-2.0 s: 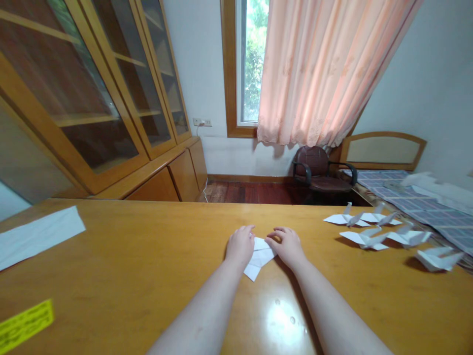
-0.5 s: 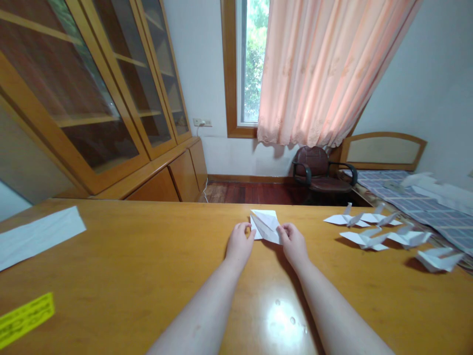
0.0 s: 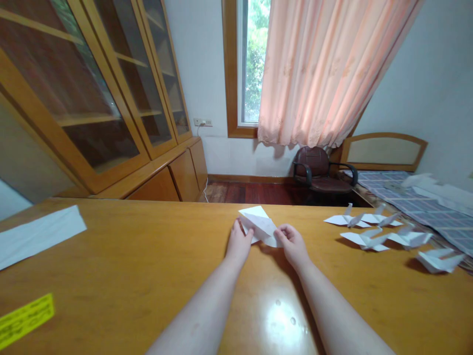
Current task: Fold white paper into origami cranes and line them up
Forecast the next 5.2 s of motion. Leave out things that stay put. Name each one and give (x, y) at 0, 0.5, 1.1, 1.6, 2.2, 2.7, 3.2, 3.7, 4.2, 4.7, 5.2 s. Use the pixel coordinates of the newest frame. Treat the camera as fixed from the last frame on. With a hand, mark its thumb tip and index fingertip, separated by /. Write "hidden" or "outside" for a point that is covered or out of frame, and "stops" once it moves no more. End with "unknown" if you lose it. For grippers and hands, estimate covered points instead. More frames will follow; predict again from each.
partly folded white origami paper: (260, 226) (258, 226) (259, 228) (259, 231) (260, 233) (259, 228) (274, 234) (271, 233) (268, 240) (268, 238) (265, 235)
right hand: (276, 230)/(276, 235) (274, 233)/(274, 236) (270, 234)/(273, 238) (270, 234)/(271, 231) (266, 242)/(266, 239) (277, 230)/(272, 235) (282, 226)/(275, 227) (275, 239)/(273, 234) (272, 239)/(269, 236) (275, 237)/(273, 236) (278, 238)/(270, 235)

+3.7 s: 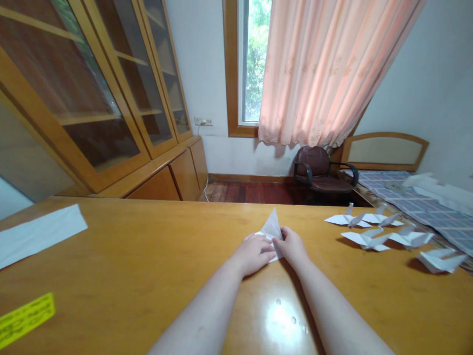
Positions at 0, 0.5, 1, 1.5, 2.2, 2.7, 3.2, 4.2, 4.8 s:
left hand: (275, 256)/(278, 251) (270, 255)/(274, 243) (267, 252)/(269, 240) (268, 251)/(267, 238) (271, 256)/(270, 237) (270, 250)/(269, 235) (267, 238)/(265, 246) (264, 237)/(265, 244) (260, 241)/(262, 226)
right hand: (275, 239)/(274, 234) (273, 239)/(269, 236) (276, 236)/(273, 235) (279, 237)/(271, 234) (277, 235)/(271, 234) (273, 241)/(266, 237) (268, 238)/(269, 245) stops

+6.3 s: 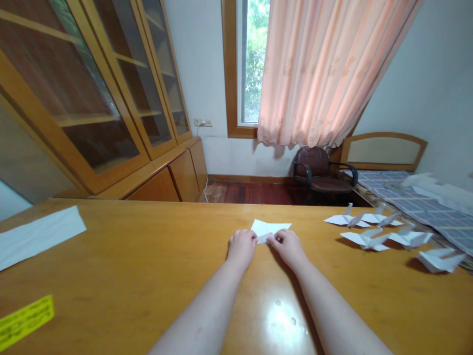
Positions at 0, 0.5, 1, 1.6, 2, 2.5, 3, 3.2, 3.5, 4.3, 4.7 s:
left hand: (256, 240)/(256, 240) (259, 244)/(262, 235) (271, 257)/(273, 240) (272, 257)/(269, 236) (270, 254)/(263, 232) (270, 252)/(261, 231) unknown
right hand: (270, 238)/(274, 243) (274, 237)/(277, 242) (275, 236)/(279, 241) (279, 236)/(282, 234) (273, 237)/(272, 228) (267, 244)/(265, 229) unknown

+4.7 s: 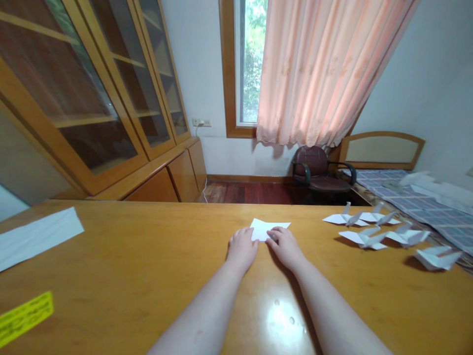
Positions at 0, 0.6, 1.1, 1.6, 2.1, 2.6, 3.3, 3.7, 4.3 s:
partly folded white origami paper: (265, 230) (266, 235) (266, 236) (268, 237) (267, 241) stops
left hand: (257, 241)/(255, 230) (258, 242)/(255, 234) (257, 241)/(261, 234) (258, 242)/(266, 236) stops
right hand: (269, 239)/(266, 234) (271, 241)/(269, 238) (270, 242)/(274, 224) (270, 242)/(271, 227) (270, 243)/(272, 233) (275, 239)/(273, 239) (279, 241)/(275, 241) (277, 240)/(274, 240) (274, 239)/(273, 240)

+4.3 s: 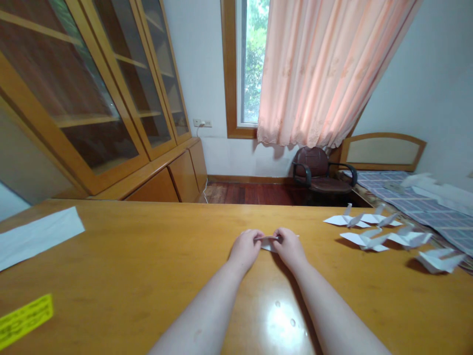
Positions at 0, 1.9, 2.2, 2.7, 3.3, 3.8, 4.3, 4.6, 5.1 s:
partly folded white origami paper: (268, 244) (265, 236) (266, 236) (266, 237) (266, 239) (266, 241) (267, 249) (268, 253) (268, 253)
left hand: (258, 242)/(264, 238) (252, 231)/(244, 217) (252, 229)/(248, 219) (252, 229)/(249, 219) (254, 231)/(251, 220) (253, 231)/(254, 224) (255, 232)/(254, 228) stops
right hand: (275, 240)/(274, 240) (270, 242)/(270, 239) (269, 239)/(270, 238) (273, 232)/(272, 240) (275, 232)/(271, 229) (275, 233)/(270, 231) (272, 234)/(272, 241) (270, 236)/(269, 243) (271, 236)/(267, 236)

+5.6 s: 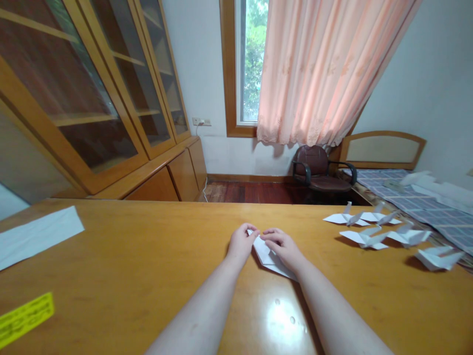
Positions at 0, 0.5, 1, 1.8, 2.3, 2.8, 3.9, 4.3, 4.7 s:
partly folded white origami paper: (268, 254) (267, 254) (270, 260) (272, 262) stops
right hand: (266, 240)/(261, 239) (265, 240)/(265, 243) (264, 239)/(268, 247) (263, 246)/(266, 249) (263, 245)/(267, 249) (263, 245)/(266, 249) (262, 246)/(266, 250) (262, 245)/(266, 249) (262, 250)/(265, 249)

